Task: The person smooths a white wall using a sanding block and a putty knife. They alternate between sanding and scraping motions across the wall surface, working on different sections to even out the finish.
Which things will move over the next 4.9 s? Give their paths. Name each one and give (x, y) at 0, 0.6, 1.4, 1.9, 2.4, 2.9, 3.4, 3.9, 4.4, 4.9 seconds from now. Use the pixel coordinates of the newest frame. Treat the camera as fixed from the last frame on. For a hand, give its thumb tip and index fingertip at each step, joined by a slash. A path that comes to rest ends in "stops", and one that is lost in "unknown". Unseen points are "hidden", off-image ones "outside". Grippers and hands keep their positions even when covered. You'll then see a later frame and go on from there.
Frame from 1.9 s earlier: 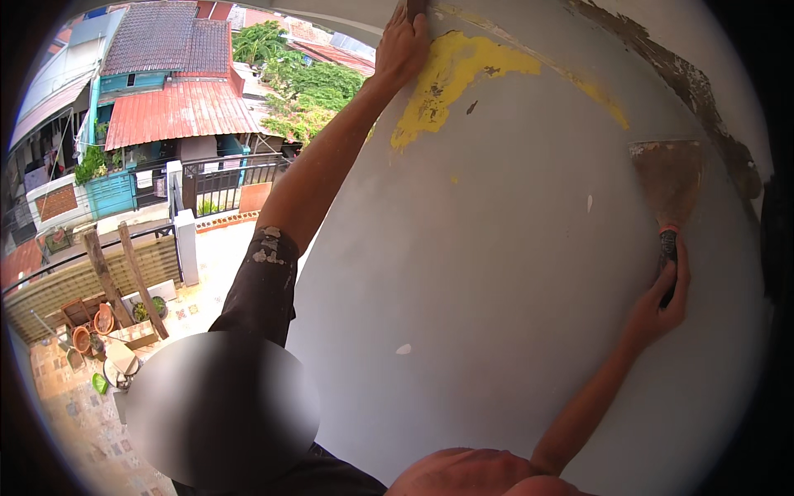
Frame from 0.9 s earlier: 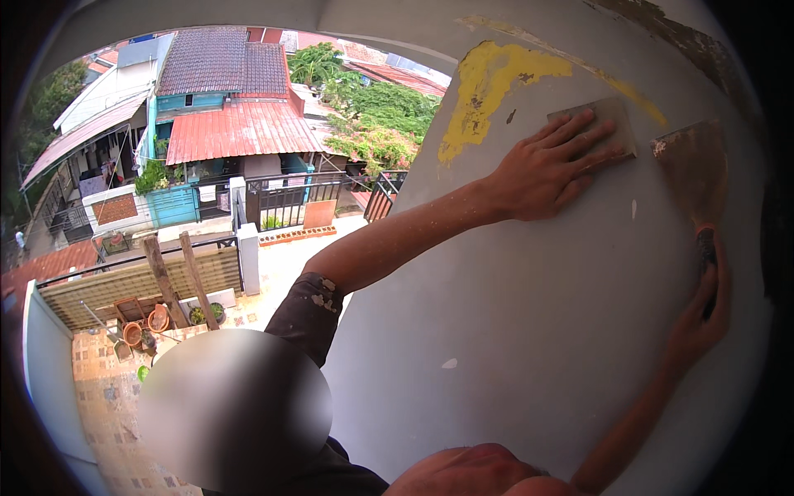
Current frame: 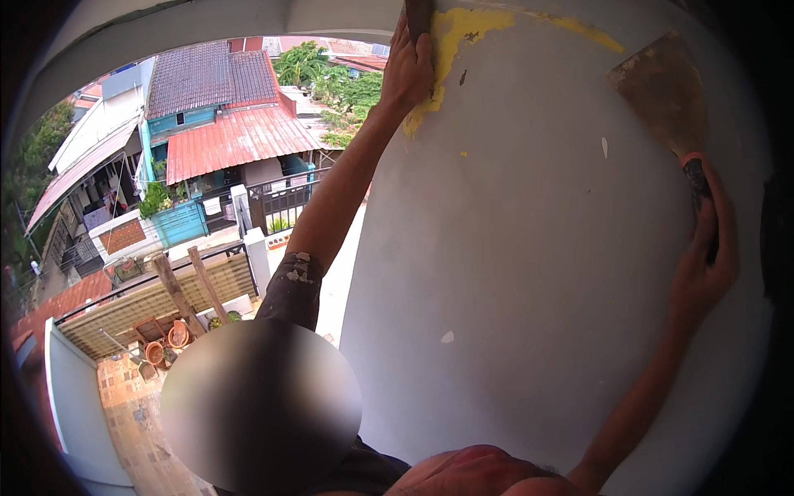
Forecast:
folded brown sandpaper: (419, 17) (436, 61) (419, 36) (439, 19) (450, 76) (454, 12) (517, 53) (478, 18) (467, 21) (447, 105)
wide putty knife with black and orange handle: (674, 124) (672, 123) (507, 43) (518, 51) (589, 58) (612, 59) (624, 72) (626, 71) (643, 101) (625, 77)
left hand: (436, 49)/(431, 28) (437, 77)/(436, 48) (423, 59)/(425, 39) (439, 41)/(442, 27) (449, 91)/(451, 51) (466, 30)/(460, 20) (510, 85)/(517, 41) (481, 32)/(477, 23) (471, 31)/(475, 32) (457, 119)/(462, 83)
right hand: (707, 199)/(705, 164) (708, 200)/(705, 166) (575, 91)/(552, 59) (566, 92)/(547, 60) (611, 67)/(601, 43) (630, 50)/(618, 26) (649, 50)/(642, 24) (638, 61)/(629, 34) (634, 59)/(624, 34) (636, 55)/(624, 29)

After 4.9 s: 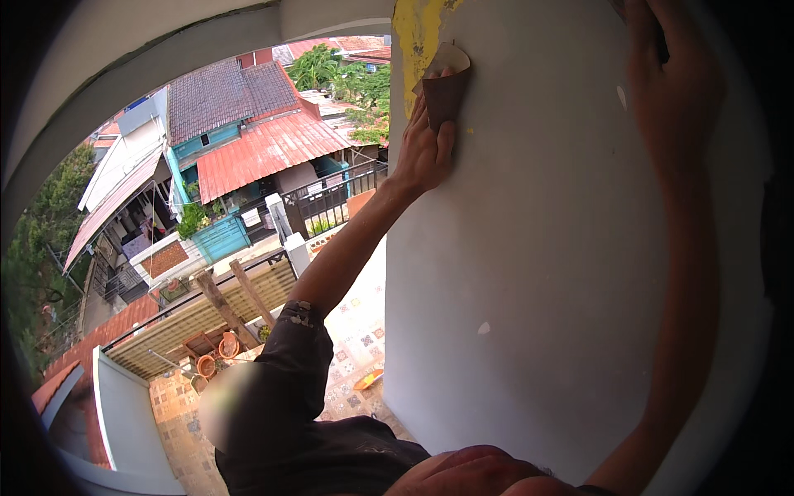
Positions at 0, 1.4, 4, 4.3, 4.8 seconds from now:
folded brown sandpaper: (444, 84) (409, 55) (406, 64) (423, 122) (413, 64)
wide putty knife with black and orange handle: (623, 10) hidden outside (474, 10) (455, 4)
left hand: (457, 97)/(456, 58) (419, 87)/(421, 62) (415, 106)/(414, 77) (429, 142)/(426, 110) (429, 100)/(410, 61)

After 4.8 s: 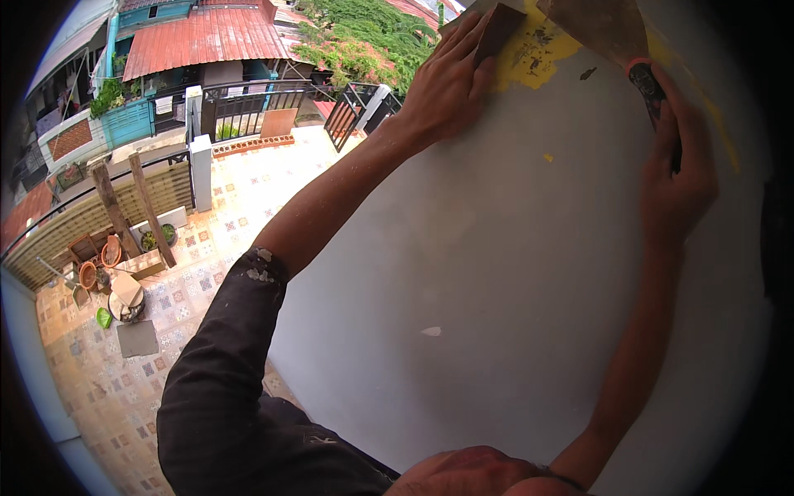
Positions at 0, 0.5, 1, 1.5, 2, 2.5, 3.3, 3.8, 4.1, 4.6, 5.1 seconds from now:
folded brown sandpaper: (494, 30) (591, 41) (578, 56) (601, 67) (569, 133) (491, 120) (481, 121) (466, 89) (420, 96) (415, 176) (420, 324)
wide putty knife with black and orange handle: (618, 40) (666, 49) (693, 88) (711, 103) (717, 87) (689, 68) (681, 55) (667, 137) (647, 189) (604, 266) (565, 351)
left hand: (483, 75)/(492, 25) (567, 81)/(573, 31) (579, 81)/(587, 31) (596, 109)/(613, 55) (557, 162)/(591, 130) (488, 154)/(518, 118) (480, 159)/(493, 110) (463, 146)/(472, 96) (432, 150)/(432, 104) (430, 210)/(429, 163) (435, 323)/(437, 284)
right hand: (665, 107)/(654, 76) (702, 114)/(697, 81) (708, 126)/(707, 100) unknown

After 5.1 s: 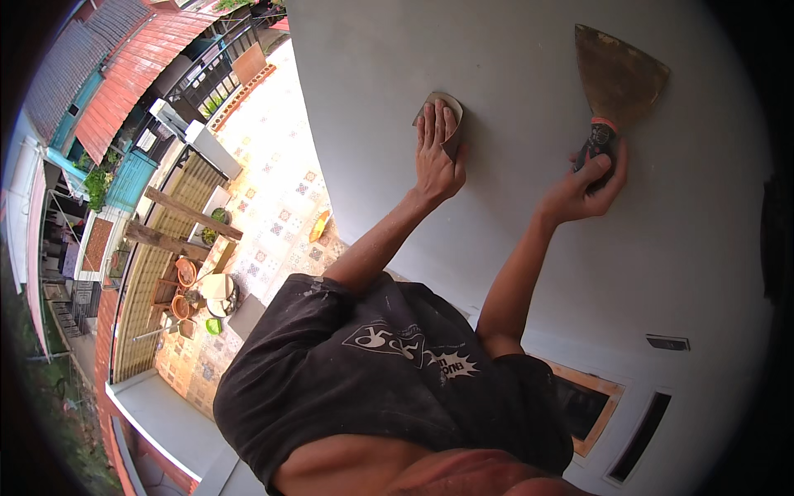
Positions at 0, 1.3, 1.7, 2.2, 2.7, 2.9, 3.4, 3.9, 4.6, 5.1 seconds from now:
folded brown sandpaper: (443, 122) (437, 33) (425, 15) (397, 44) (462, 84) outside outside (446, 60) (403, 72) (454, 99)
wide putty knife with black and orange handle: (613, 97) (604, 132) (604, 135) (615, 144) (592, 111) (576, 90) (588, 99) (591, 106) (508, 110) (492, 97)
left hand: (458, 115)/(436, 74) (468, 85)/(444, 40) (469, 71)/(451, 24) (428, 67)/(407, 27) (467, 85)/(456, 38) (412, 17)/outside (440, 43)/outside (455, 83)/(458, 38) (422, 87)/(407, 46) (457, 133)/(461, 82)
right hand: (610, 156)/(620, 141) (610, 184)/(616, 168) (611, 188)/(614, 170) (615, 193)/(614, 176) (603, 170)/(608, 160) (595, 150)/(600, 141) (602, 156)/(606, 144) (602, 161)/(605, 151) (526, 154)/(510, 146) (485, 142)/(478, 134)

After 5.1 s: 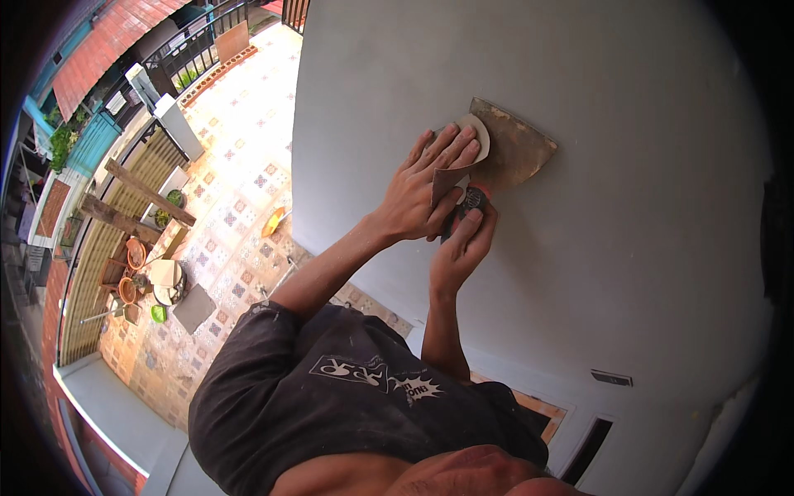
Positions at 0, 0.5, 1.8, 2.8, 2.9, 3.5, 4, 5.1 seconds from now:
folded brown sandpaper: (459, 154) (463, 154) (481, 157) (442, 132) (439, 115) (318, 5) (355, 29) outside
wide putty knife with black and orange handle: (499, 161) (508, 161) (531, 176) (491, 139) (489, 120) outside outside (643, 27)
left hand: (453, 187)/(473, 140) (454, 198)/(480, 143) (469, 208)/(496, 149) (454, 168)/(466, 103) (445, 157)/(453, 91) (347, 54)/(338, 15) (376, 58)/(359, 9) outside
right hand: (483, 207)/(475, 194) (478, 210)/(463, 199) (501, 227)/(511, 201) (478, 177)/(486, 147) (472, 165)/(480, 134) (341, 28)/outside outside (588, 70)/(603, 44)

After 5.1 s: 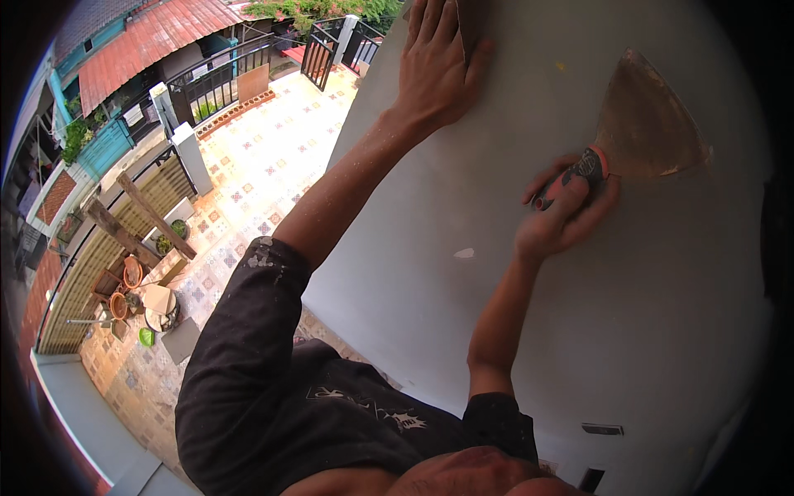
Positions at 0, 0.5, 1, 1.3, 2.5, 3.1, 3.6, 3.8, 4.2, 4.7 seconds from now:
folded brown sandpaper: (459, 19) (442, 109) (434, 42) (438, 81) (425, 12) (422, 49) (449, 46) (453, 47) (466, 50) (475, 49)
wide putty knife with black and orange handle: (633, 136) (651, 121) (633, 113) (631, 119) (623, 110) (628, 111) stops
left hand: (478, 70)/(477, 14) (453, 112)/(454, 62) (454, 76)/(447, 20) (457, 93)/(456, 50) (444, 45)/(441, 7) (454, 60)/(437, 7) (466, 70)/(463, 15) unknown
right hand: (584, 179)/(599, 151) (613, 171)/(629, 141) (599, 168)/(617, 134) (596, 171)/(613, 136) (597, 169)/(611, 132) (597, 169)/(615, 132) (596, 163)/(613, 128) stops

